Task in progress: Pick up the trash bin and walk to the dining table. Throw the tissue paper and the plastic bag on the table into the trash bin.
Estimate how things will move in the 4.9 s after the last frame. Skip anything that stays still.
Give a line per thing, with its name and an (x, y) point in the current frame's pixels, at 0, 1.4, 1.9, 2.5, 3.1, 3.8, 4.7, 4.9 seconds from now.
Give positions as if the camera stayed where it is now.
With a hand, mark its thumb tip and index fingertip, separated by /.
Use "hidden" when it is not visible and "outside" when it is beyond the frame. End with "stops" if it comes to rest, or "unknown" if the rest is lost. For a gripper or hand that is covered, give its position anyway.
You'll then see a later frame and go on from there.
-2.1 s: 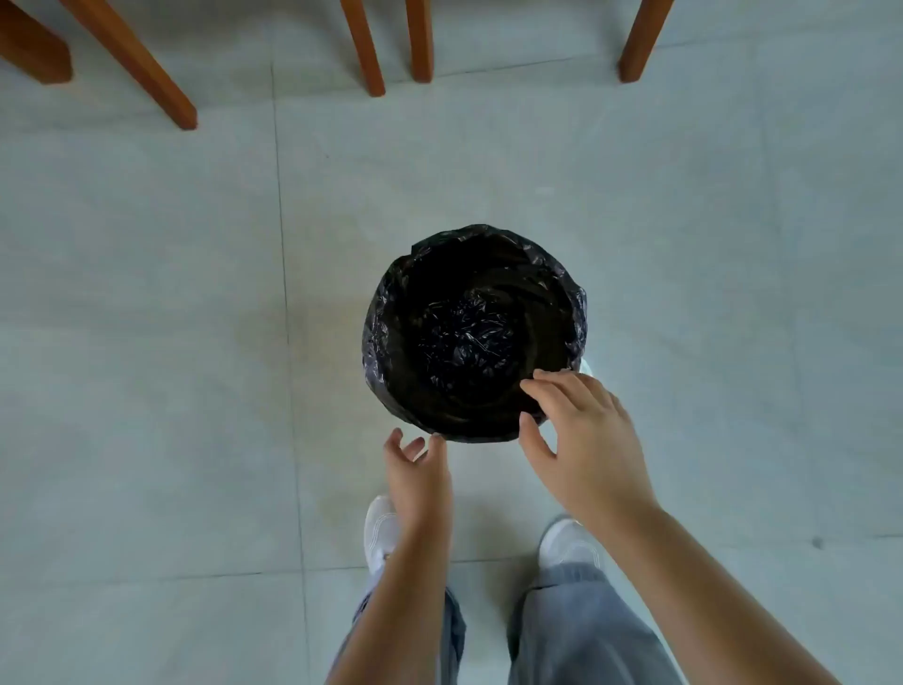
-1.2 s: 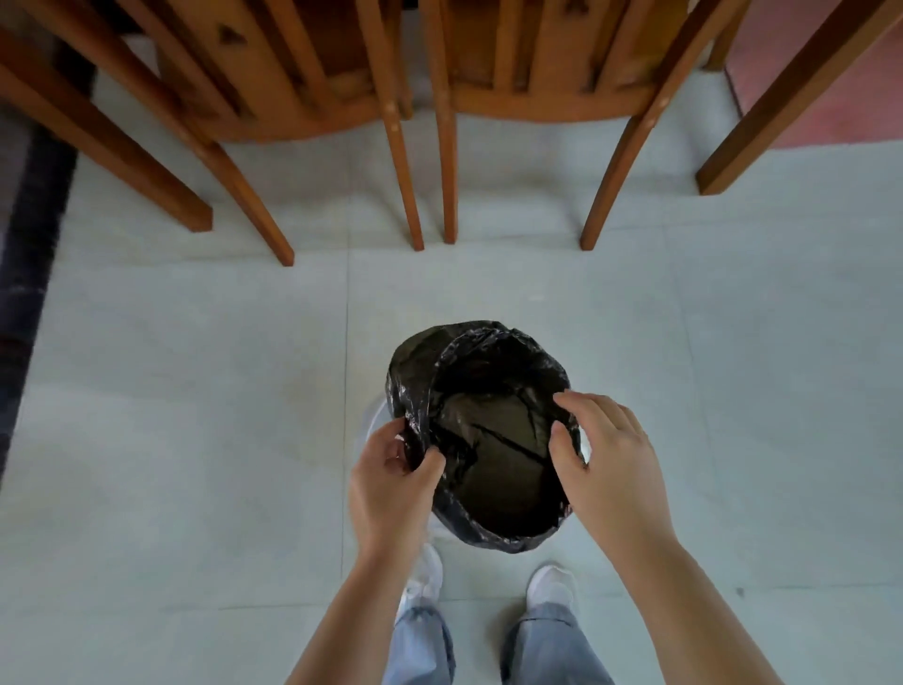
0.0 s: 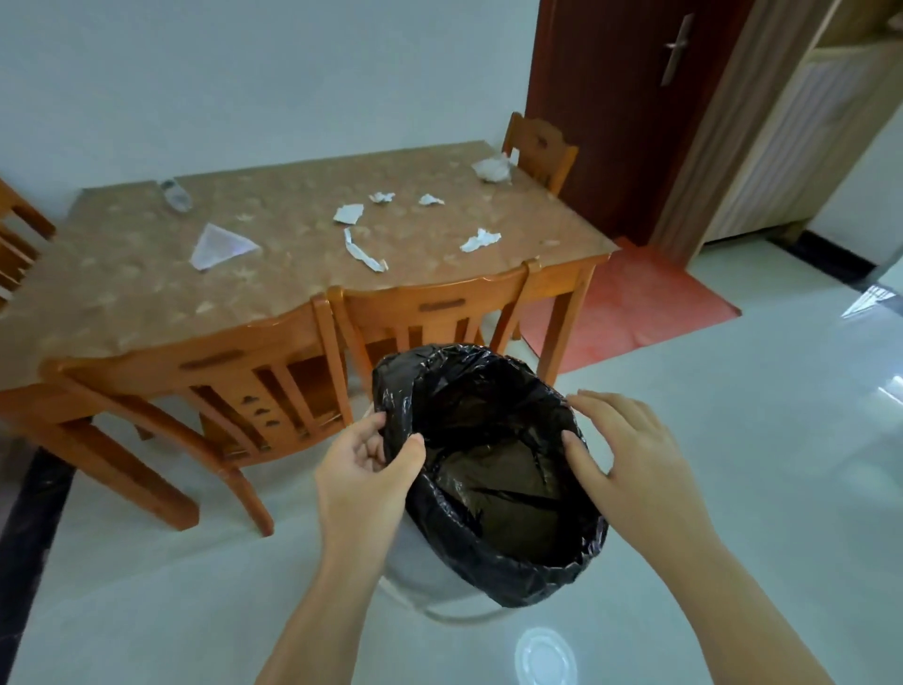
trash bin with black liner: (488, 477) (524, 118) (472, 114) (475, 122) (481, 131) (489, 132) (507, 132) (526, 127)
large crumpled white tissue: (481, 240) (481, 240) (481, 240) (481, 240) (491, 239) (489, 131) (502, 166) (522, 158)
left hand: (418, 433)/(397, 413) (508, 107)/(498, 93) (449, 123)/(442, 106) (445, 144)/(433, 134) (448, 146)/(429, 141) (456, 139)/(445, 130) (471, 153)/(458, 146) (489, 145)/(484, 133)
right hand: (566, 435)/(566, 402) (575, 138)/(569, 128) (513, 183)/(506, 181) (488, 241)/(480, 238) (499, 235)/(496, 235) (502, 135)/(499, 131) (508, 152)/(501, 146) (536, 153)/(530, 148)

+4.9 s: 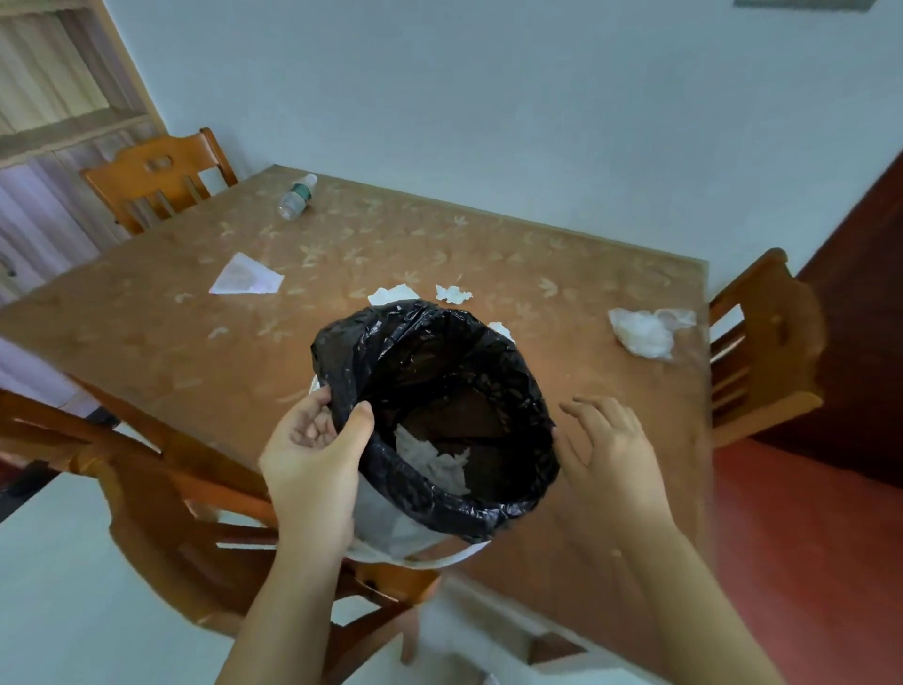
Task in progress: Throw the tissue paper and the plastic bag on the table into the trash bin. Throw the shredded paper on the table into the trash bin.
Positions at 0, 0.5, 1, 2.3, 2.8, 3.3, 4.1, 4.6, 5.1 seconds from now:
trash bin with black liner: (432, 425) (634, 531) outside (746, 324) (780, 315) (777, 333) (814, 347) (852, 382) outside
large crumpled white tissue: (432, 462) (675, 624) outside (808, 327) (842, 301) (841, 318) (887, 343) hidden hidden
crumpled clear plastic bag: (646, 332) (646, 332) (646, 332) (646, 332) (643, 339) (645, 347) (715, 287) (835, 396) outside
left hand: (361, 402)/(337, 382) (559, 483)/(530, 451) outside (723, 329)/(725, 314) (773, 329)/(788, 312) (781, 354)/(785, 344) (812, 366)/(821, 362) (873, 426)/(897, 425) outside
right hand: (561, 433)/(564, 410) (838, 663)/(850, 618) outside (726, 314)/(707, 300) (667, 333)/(641, 321) (660, 332)/(649, 331) (732, 255)/(741, 249) (771, 351)/(767, 351) (828, 487)/(801, 492)

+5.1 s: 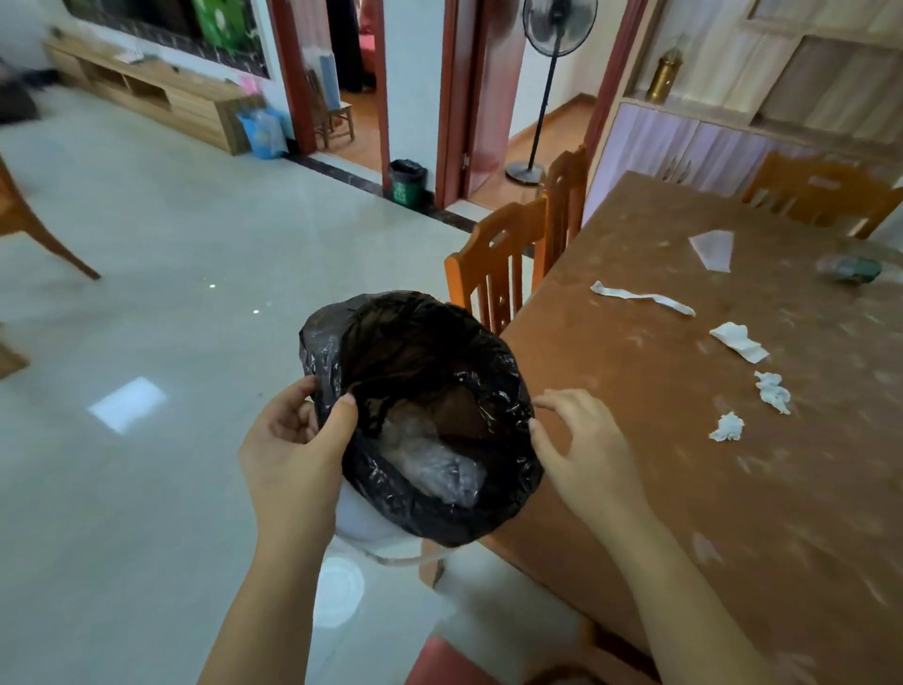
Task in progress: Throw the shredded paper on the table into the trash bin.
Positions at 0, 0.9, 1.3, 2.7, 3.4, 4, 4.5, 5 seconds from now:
trash bin with black liner: (418, 421) (327, 183) (424, 93) (705, 217) (706, 230) (657, 220) (630, 182) (595, 123)
crumpled clear plastic bag: (430, 458) (339, 222) (426, 132) (684, 229) (685, 241) (639, 230) (612, 196) (582, 136)
small crumpled paper scrap: (728, 427) (728, 427) (728, 427) (728, 427) (702, 427) (701, 339) (623, 193) (583, 140)
left hand: (345, 391)/(324, 374) (290, 155)/(272, 136) (404, 81)/(395, 60) (708, 195)/(716, 184) (708, 206)/(718, 195) (666, 196)/(670, 177) (633, 160)/(637, 140) (596, 112)/(598, 94)
right hand: (533, 419)/(529, 399) (427, 221)/(434, 211) (507, 182)/(518, 172) (722, 397)/(736, 410) (708, 425)/(706, 426) (707, 337)/(705, 327) (650, 217)/(663, 207) (618, 198)/(632, 194)

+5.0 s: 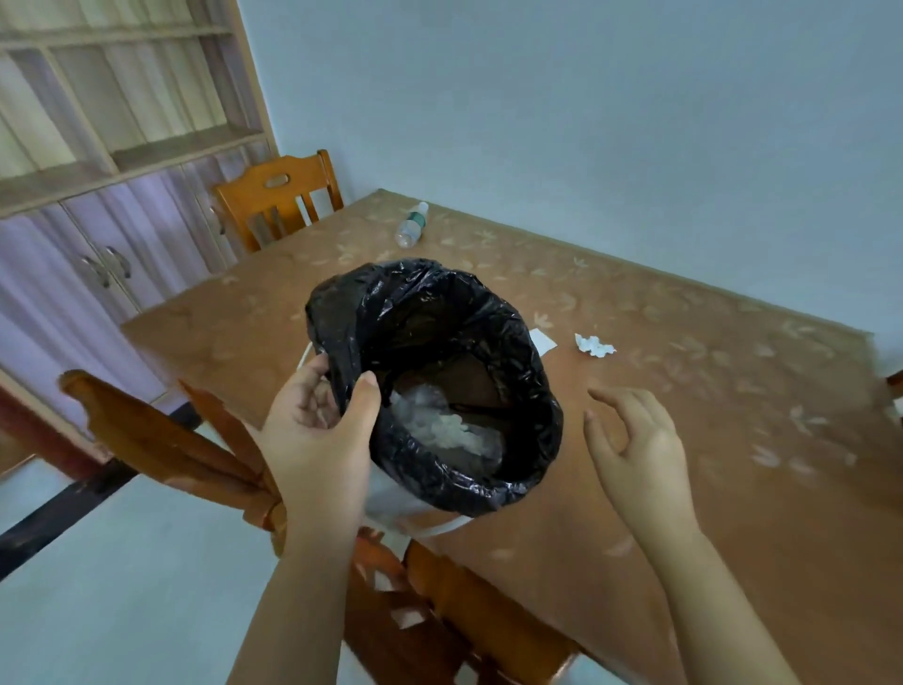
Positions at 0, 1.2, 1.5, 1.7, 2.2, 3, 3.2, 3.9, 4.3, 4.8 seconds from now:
trash bin with black liner: (432, 390) (328, 279) (342, 264) (357, 263) (357, 264) (324, 273) (327, 268) (418, 234) (435, 234) (412, 243)
crumpled clear plastic bag: (447, 429) (323, 302) (333, 283) (349, 280) (351, 281) (317, 291) (325, 293) (417, 257) (431, 251) (409, 258)
small crumpled paper scrap: (449, 429) (325, 305) (335, 285) (350, 282) (351, 282) (317, 292) hidden hidden hidden hidden
long white paper strip: (474, 409) (474, 409) (474, 409) (474, 409) (469, 386) (376, 316) (372, 333) (431, 257) (444, 254) (426, 264)
folded white paper piece: (542, 342) (542, 342) (542, 342) (542, 342) (542, 342) (542, 342) (542, 342) (542, 342) (530, 346) (519, 347)
left hand: (367, 371)/(347, 349) (307, 254)/(307, 237) (334, 245)/(335, 228) (346, 246)/(348, 229) (342, 249)/(343, 232) (315, 252)/(313, 233) (317, 248)/(313, 229) (405, 217)/(406, 205) (421, 219)/(424, 209) (396, 227)/(396, 208)
right hand: (589, 415)/(586, 392) (470, 410)/(471, 416) (474, 400)/(479, 402) (475, 395)/(482, 396) (468, 384)/(470, 384) (382, 317)/(375, 308) (370, 309)/(365, 298) (528, 336)/(528, 332) (527, 353)/(529, 350) (525, 352)/(523, 346)

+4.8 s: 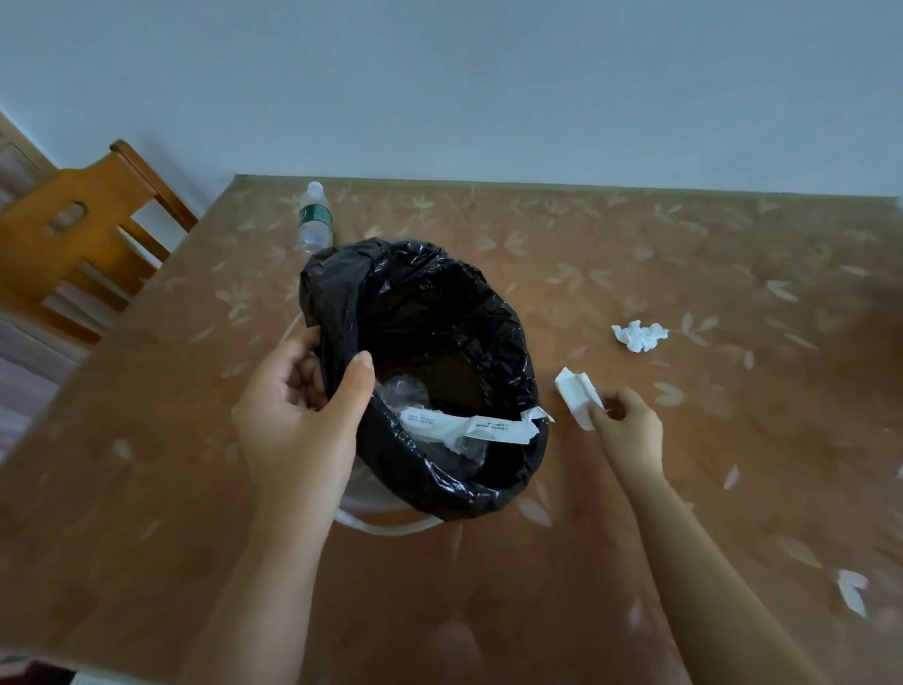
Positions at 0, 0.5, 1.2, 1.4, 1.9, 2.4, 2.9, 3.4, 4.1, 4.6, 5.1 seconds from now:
trash bin with black liner: (420, 383) (401, 516) (384, 557) (419, 517) (512, 343) (530, 302) (518, 321) (500, 443) outside outside outside
crumpled clear plastic bag: (430, 424) (415, 572) (434, 674) (465, 629) (543, 407) (554, 353) (543, 374) (530, 521) hidden hidden hidden
long white paper strip: (476, 427) (466, 592) (466, 668) (501, 620) (570, 392) (578, 335) (570, 356) (571, 503) outside outside hidden
folded white paper piece: (578, 397) (641, 445) (393, 589) (427, 538) (517, 356) (535, 315) (524, 333) (508, 456) outside outside outside
small crumpled paper scrap: (639, 336) (639, 336) (639, 336) (639, 336) (639, 336) (634, 335) (616, 367) (666, 434) outside hidden hidden
left hand: (365, 353)/(358, 325) (334, 457)/(312, 429) (322, 480)/(286, 446) (371, 450)/(349, 422) (466, 303)/(465, 289) (481, 276)/(487, 252) (462, 289)/(456, 263) (431, 391)/(431, 371) (294, 609)/(229, 646) outside unknown
right hand: (594, 406)/(590, 400) (667, 450)/(676, 453) (523, 442)/(516, 413) (599, 419)/(594, 411) (652, 360)/(645, 354) (638, 342)/(637, 330) (625, 374)/(621, 370) (672, 457)/(669, 451) (470, 681)/(459, 615) outside outside

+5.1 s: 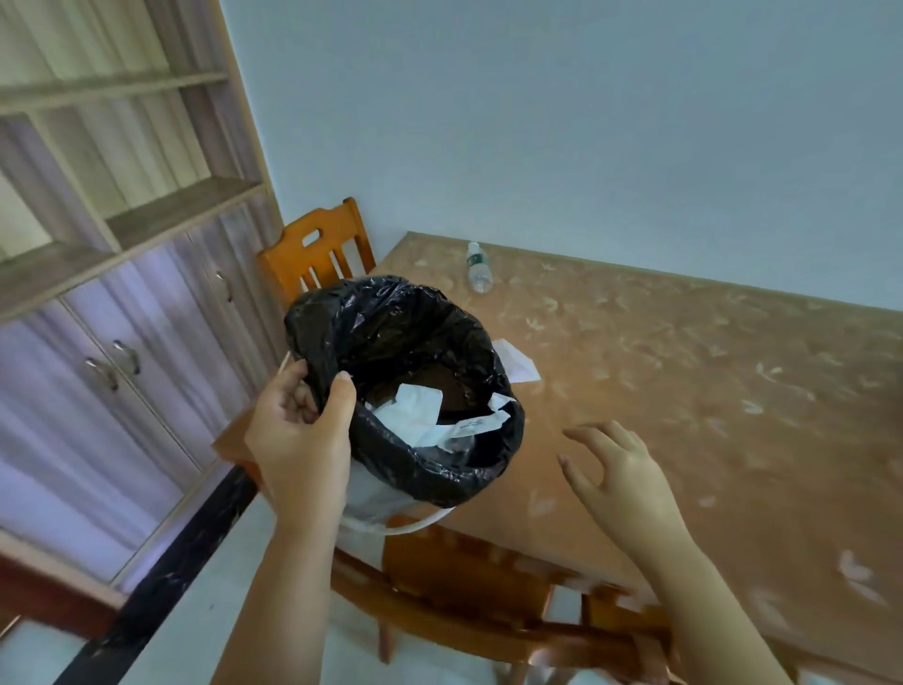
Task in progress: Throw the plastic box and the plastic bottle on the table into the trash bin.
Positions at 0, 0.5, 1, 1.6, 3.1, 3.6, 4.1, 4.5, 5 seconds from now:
trash bin with black liner: (402, 397) (237, 347) (318, 301) (378, 284) (341, 302) (294, 298) (187, 313) (61, 291) (81, 216)
long white paper strip: (470, 427) (281, 376) (349, 323) (402, 304) (353, 330) (312, 323) (220, 330) (81, 308) (94, 233)
folded white paper piece: (415, 411) (244, 359) (322, 307) (381, 289) (342, 306) hidden hidden hidden hidden
translucent plastic box: (514, 363) (514, 363) (514, 363) (488, 362) (405, 311) (289, 297) (176, 311) (52, 289) (73, 213)
left hand: (339, 372)/(327, 355) (206, 322)/(190, 304) (298, 275)/(289, 263) (361, 264)/(355, 253) (329, 274)/(317, 254) (271, 262)/(260, 244) (137, 277)/(129, 270) (33, 264)/(19, 252) (59, 194)/(55, 184)
right hand: (562, 455)/(564, 429) (399, 420)/(411, 401) (471, 363)/(479, 344) (496, 355)/(502, 334) (402, 303)/(435, 289) (333, 290)/(351, 274) (293, 308)/(306, 292) (165, 291)/(182, 281) (202, 249)/(217, 239)

